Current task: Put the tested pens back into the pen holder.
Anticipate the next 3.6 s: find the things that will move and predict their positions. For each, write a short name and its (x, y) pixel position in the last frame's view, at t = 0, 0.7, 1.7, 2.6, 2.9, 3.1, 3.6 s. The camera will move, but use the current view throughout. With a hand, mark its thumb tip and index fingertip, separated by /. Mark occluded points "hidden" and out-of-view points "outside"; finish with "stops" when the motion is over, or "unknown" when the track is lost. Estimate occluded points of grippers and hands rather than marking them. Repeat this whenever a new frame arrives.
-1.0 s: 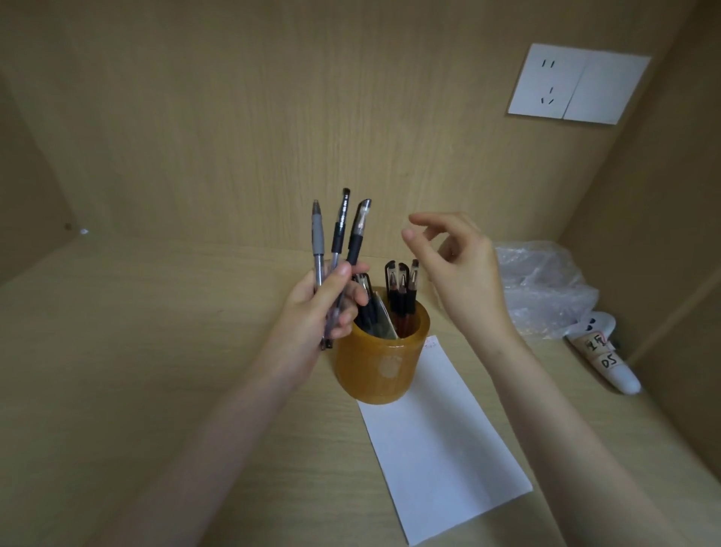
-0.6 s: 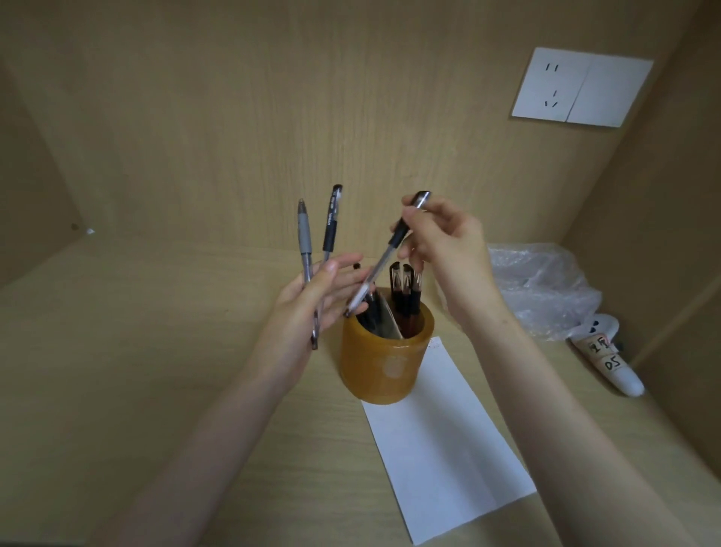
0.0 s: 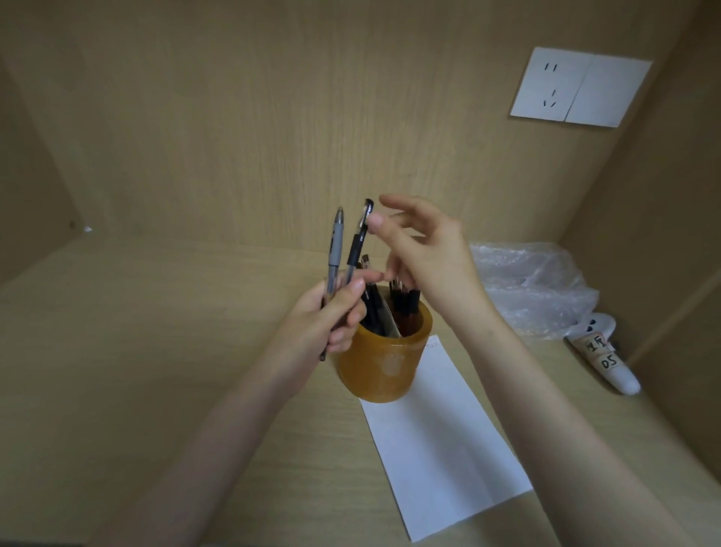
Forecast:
gray-grip pen: (331, 280) (331, 276) (361, 303) (361, 303) (395, 248) (383, 240) (370, 254)
black pen with clear cap: (374, 294) (374, 294) (374, 294) (374, 294) (415, 246) (401, 238) (384, 250)
black capped pen: (351, 263) (365, 299) hidden hidden hidden hidden hidden
orange pen holder: (382, 353) (382, 353) (382, 353) (383, 351) (408, 298) (397, 287) (389, 295)
white sheet of paper: (440, 439) (440, 439) (440, 439) (440, 439) (439, 431) (433, 429) (413, 422)
left hand: (365, 282)/(383, 278) (309, 249)/(357, 282) (360, 286)/(352, 244) (369, 327)/(332, 284) (417, 421)/(373, 344) (420, 447)/(410, 370) (393, 436)/(401, 375)
right hand: (375, 214)/(378, 199) (376, 231)/(370, 227) (399, 240)/(395, 222) (377, 365)/(393, 287) (400, 304)/(435, 250) (391, 293)/(424, 242) (387, 304)/(405, 250)

